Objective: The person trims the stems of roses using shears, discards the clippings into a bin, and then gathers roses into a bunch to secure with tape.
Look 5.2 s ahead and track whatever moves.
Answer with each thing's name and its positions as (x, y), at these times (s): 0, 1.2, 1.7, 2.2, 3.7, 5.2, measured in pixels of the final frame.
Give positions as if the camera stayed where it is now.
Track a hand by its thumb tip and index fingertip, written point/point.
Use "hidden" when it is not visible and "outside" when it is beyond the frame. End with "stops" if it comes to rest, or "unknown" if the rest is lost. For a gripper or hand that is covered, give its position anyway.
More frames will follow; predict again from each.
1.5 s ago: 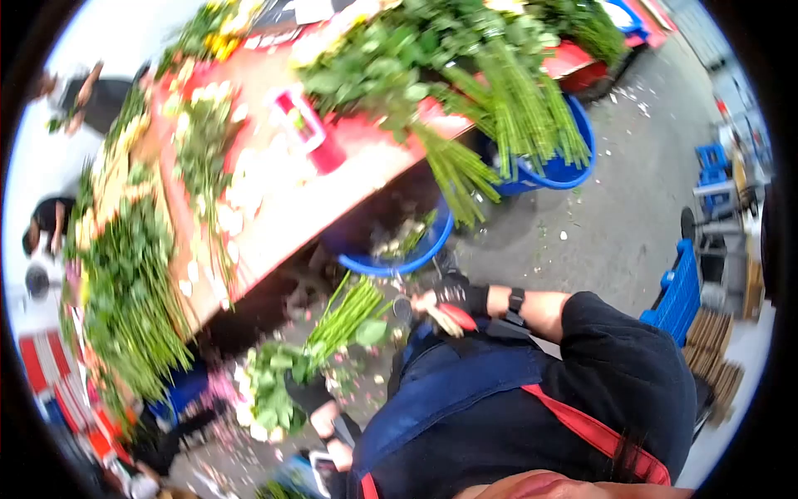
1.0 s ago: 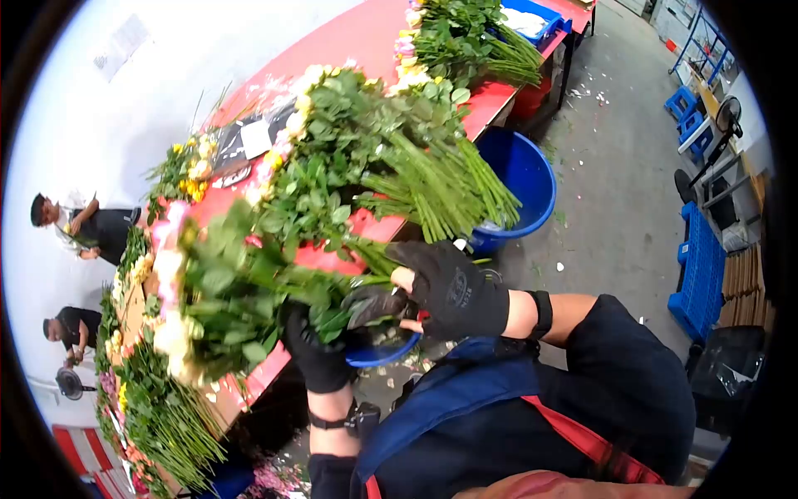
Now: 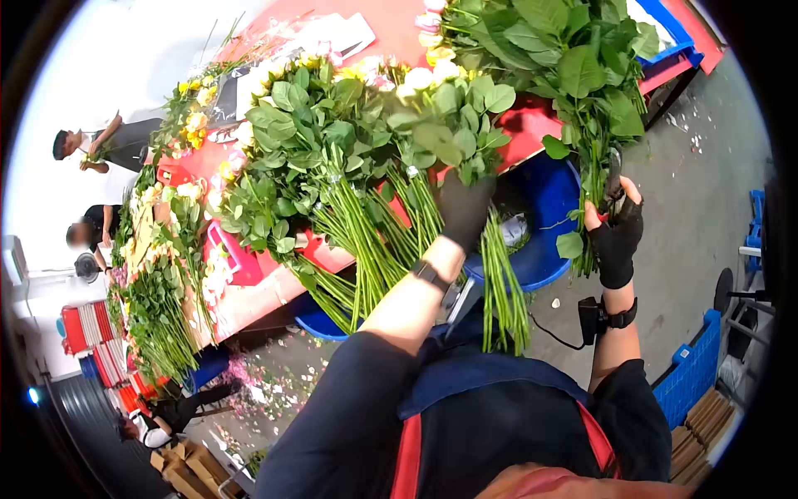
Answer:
red-handled pruning shears: (612, 185) (546, 145) (481, 255) (463, 370) (285, 380) (295, 379)
bunch of pastel roses: (567, 87) (497, 56) (491, 53) (491, 53) hidden hidden
bunch of pastel roses: (461, 168) (258, 200) (325, 149) (169, 265) (243, 354) (259, 371)
left hand: (491, 177)/(470, 168) (286, 210)/(276, 206) (364, 180)/(351, 187) (223, 314)/(218, 303) (250, 338)/(249, 335) (268, 356)/(265, 353)
right hand: (592, 201)/(618, 175) (527, 136)/(545, 118) (471, 251)/(467, 232) (463, 387)/(430, 352) (276, 385)/(289, 379) (288, 381)/(296, 378)

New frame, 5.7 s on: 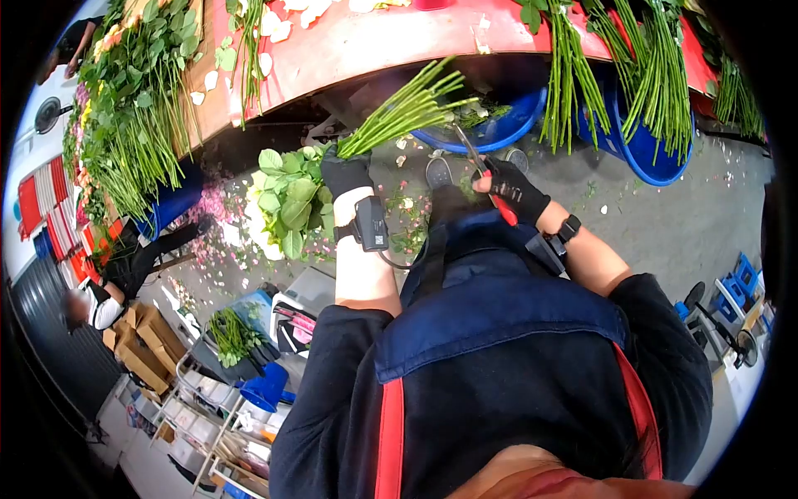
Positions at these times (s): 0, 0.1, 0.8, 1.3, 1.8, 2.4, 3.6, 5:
red-handled pruning shears: (486, 177) (485, 174) (481, 190) (476, 171) (470, 163) (482, 179) hidden hidden
bunch of pastel roses: (329, 168) (328, 171) (326, 178) (333, 180) (327, 190) (303, 195) hidden hidden
left hand: (366, 140)/(354, 136) (367, 145)/(356, 142) (364, 157)/(353, 150) (370, 161)/(360, 153) (368, 177)/(360, 167) (337, 176)/(337, 163) unknown
right hand: (476, 182)/(469, 163) (472, 178)/(467, 159) (468, 193)/(470, 181) (463, 179)/(462, 161) (460, 174)/(467, 163) (488, 196)/(488, 171) unknown

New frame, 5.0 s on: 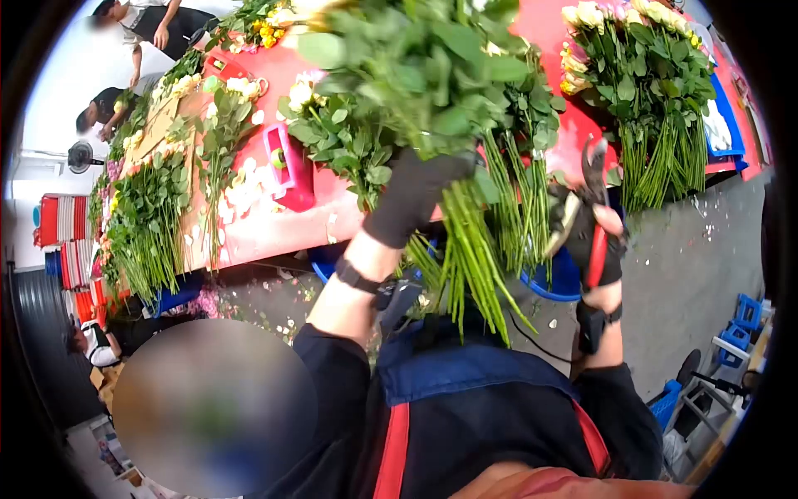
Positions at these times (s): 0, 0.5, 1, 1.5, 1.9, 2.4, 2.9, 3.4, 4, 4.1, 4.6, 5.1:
red-handled pruning shears: (596, 206) (426, 355) (340, 335) (381, 344) (341, 330) (334, 327) (340, 320) (343, 332) (348, 328) (343, 328) (350, 325) (336, 316)
bunch of pastel roses: (424, 119) (183, 316) (257, 323) (255, 301) (256, 294) (260, 288) (258, 303) (267, 317) (271, 323) stops
left hand: (459, 160)/(465, 158) (222, 309)/(218, 289) (270, 313)/(276, 311) (275, 288)/(278, 284) (274, 281)/(276, 273) (271, 272)/(276, 264) (278, 290)/(280, 282) (290, 306)/(287, 299) (285, 310)/(288, 303) (288, 312)/(288, 305) stops
right hand: (601, 210)/(569, 178) (417, 376)/(406, 329) (330, 336)/(340, 327) (363, 339)/(378, 325) (331, 327)/(339, 329) (323, 328)/(329, 325) (329, 320)/(335, 312) (329, 336)/(337, 316) (338, 335)/(341, 313) (332, 334)/(337, 309) (345, 335)/(349, 321) (333, 329)/(334, 312)

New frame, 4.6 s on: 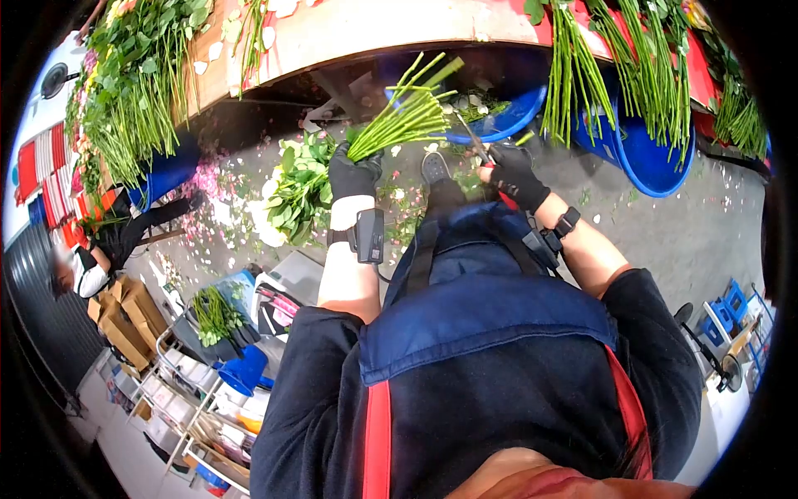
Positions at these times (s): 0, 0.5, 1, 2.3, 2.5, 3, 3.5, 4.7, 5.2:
red-handled pruning shears: (486, 160) (473, 143) (473, 135) (572, 158) (658, 133) hidden hidden (712, 65) hidden
bunch of pastel roses: (332, 168) (334, 171) (335, 166) (306, 102) outside hidden hidden hidden hidden
left hand: (363, 146)/(365, 139) (369, 148)/(369, 141) (382, 156)/(372, 147) (362, 101)/(376, 82) (595, 38)/(593, 27) unknown
right hand: (479, 173)/(481, 155) (469, 161)/(463, 138) (468, 153)/(467, 139) (568, 189)/(579, 135) (658, 160)/(678, 127) unknown

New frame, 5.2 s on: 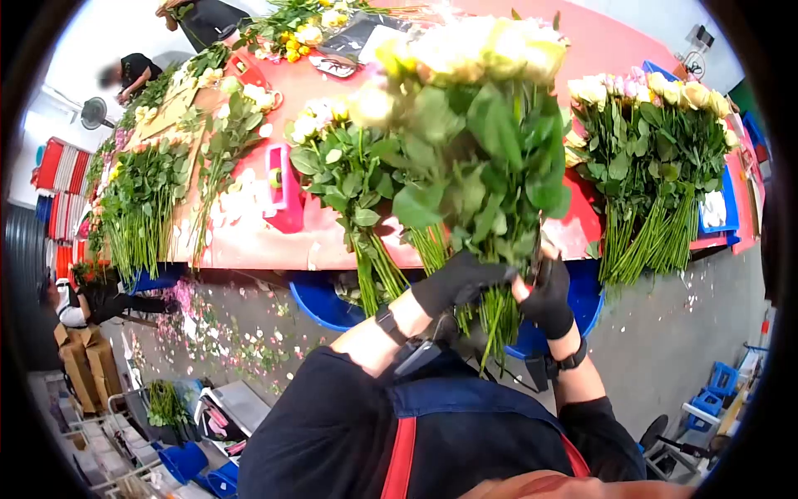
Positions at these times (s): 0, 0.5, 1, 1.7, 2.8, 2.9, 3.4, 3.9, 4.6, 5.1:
red-handled pruning shears: (536, 259) (381, 375) (286, 365) (286, 344) (292, 334) (296, 334) (305, 332) (292, 339) (299, 330) (300, 328)
bunch of pastel roses: (486, 181) (195, 319) (221, 327) (223, 294) (229, 305) (228, 305) (230, 310) (230, 314) stops
left hand: (504, 266)/(511, 255) (245, 335)/(262, 312) (247, 314)/(251, 313) (245, 274)/(249, 269) (252, 290)/(260, 287) (253, 292)/(260, 288) (247, 294)/(254, 291) (246, 300)/(251, 295) (253, 313)/(252, 309) (246, 307)/(252, 305)
right hand: (516, 277)/(531, 244) (366, 394)/(365, 345) (277, 368)/(285, 352) (277, 343)/(288, 344) (281, 329)/(288, 325) (285, 329)/(292, 326) (294, 335)/(301, 328) (281, 338)/(291, 339) (289, 335)/(295, 316) (290, 335)/(299, 327)

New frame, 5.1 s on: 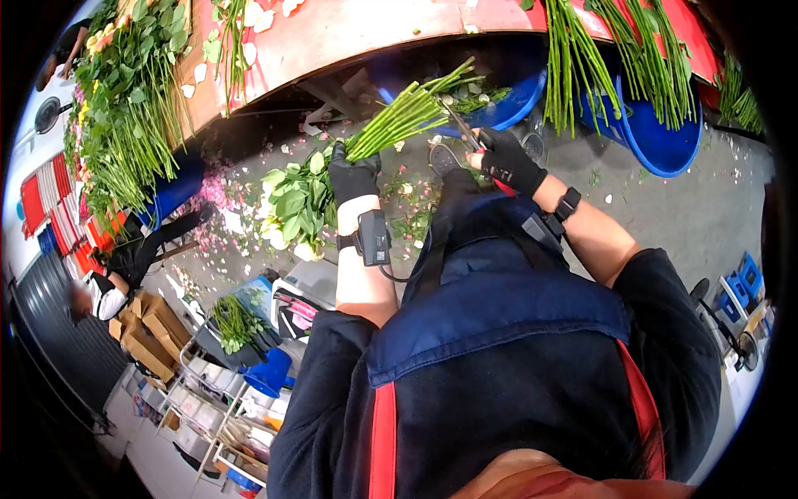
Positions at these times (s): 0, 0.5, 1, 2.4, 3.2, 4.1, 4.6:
red-handled pruning shears: (476, 145) (464, 124) (465, 131) (708, 44) (686, 31) (753, 153) hidden
bunch of pastel roses: (337, 172) (341, 173) (335, 178) outside outside stops
bunch of pink, yellow and cream roses: hidden hidden hidden outside outside hidden (445, 135)
left hand: (351, 144)/(357, 138) (355, 144)/(363, 136) (363, 150)/(353, 143) (670, 8)/outside outside unknown
right hand: (466, 159)/(469, 145) (467, 145)/(457, 115) (469, 156)/(462, 126) unknown

